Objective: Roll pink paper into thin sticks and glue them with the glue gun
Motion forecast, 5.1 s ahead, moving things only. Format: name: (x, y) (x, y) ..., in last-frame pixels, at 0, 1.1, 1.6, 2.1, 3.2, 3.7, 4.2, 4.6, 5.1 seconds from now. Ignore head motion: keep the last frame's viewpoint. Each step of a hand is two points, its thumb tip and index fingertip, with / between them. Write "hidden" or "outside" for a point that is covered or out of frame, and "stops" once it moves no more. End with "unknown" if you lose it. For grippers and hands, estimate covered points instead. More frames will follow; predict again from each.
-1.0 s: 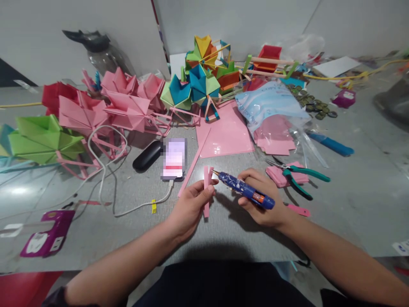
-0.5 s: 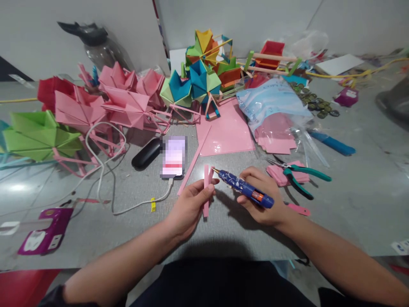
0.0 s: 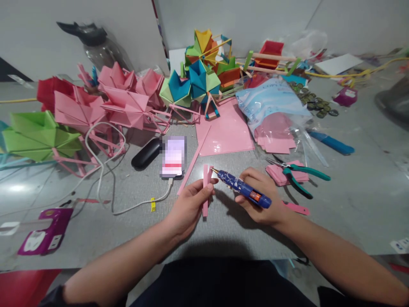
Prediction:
blue glue gun: (244, 189) (364, 183) (382, 194) (385, 200) stops
folded pink paper stick triangle: (206, 189) (201, 184) (203, 184) (204, 187) (223, 217) (224, 217) (218, 222) stops
left hand: (217, 184)/(219, 184) (212, 180)/(210, 178) (214, 181)/(210, 179) (217, 186)/(211, 182) (240, 241)/(226, 218) (238, 240)/(231, 217) (217, 210)/(232, 226) (215, 194)/(227, 225) (217, 202)/(228, 226)
right hand: (232, 197)/(244, 198) (332, 182)/(349, 185) (365, 199)/(385, 205) (380, 181)/(394, 180) (227, 221)/(223, 217) (227, 218)/(222, 212) (226, 198)/(224, 199) (223, 191)/(225, 196) (225, 196)/(226, 204)

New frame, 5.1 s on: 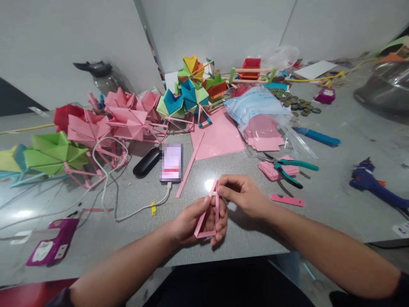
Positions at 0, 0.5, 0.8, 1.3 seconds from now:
folded pink paper stick triangle: (210, 213) (211, 216) (209, 222) (217, 210)
left hand: (209, 195)/(222, 218) (211, 199)/(223, 222) (210, 200)/(220, 229) (217, 199)/(223, 199)
right hand: (215, 188)/(218, 198) (217, 194)/(211, 193) (223, 199)/(212, 197) (222, 191)/(219, 191)

